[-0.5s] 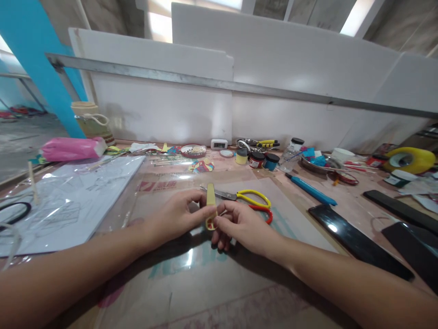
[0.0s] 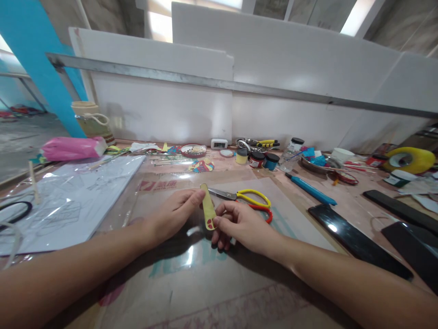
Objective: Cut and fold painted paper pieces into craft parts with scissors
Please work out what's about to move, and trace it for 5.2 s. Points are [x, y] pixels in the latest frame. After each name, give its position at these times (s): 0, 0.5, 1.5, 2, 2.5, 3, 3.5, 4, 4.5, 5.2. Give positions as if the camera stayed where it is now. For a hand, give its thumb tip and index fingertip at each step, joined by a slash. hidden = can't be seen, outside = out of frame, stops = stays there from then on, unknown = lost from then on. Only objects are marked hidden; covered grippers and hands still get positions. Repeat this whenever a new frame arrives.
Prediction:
yellow painted paper strip with wheel cutout: [208, 209] [207, 210] [204, 204] [199, 200] [196, 193] [185, 210] [202, 215] hidden hidden hidden
left hand: [207, 194]/[210, 211] [200, 187]/[203, 208] [218, 212]/[216, 227] [216, 208]/[214, 219] [213, 199]/[207, 211] [208, 201]/[215, 202] [192, 174]/[191, 175] [211, 209]/[208, 210] [214, 216]/[216, 223] [212, 220]/[212, 228]
right hand: [209, 221]/[215, 226] [210, 222]/[213, 226] [221, 196]/[217, 211] [219, 198]/[222, 213] [217, 201]/[221, 209] [226, 196]/[222, 197] [220, 208]/[221, 202] [218, 203]/[222, 202] [213, 215]/[218, 212] [214, 215]/[220, 217]

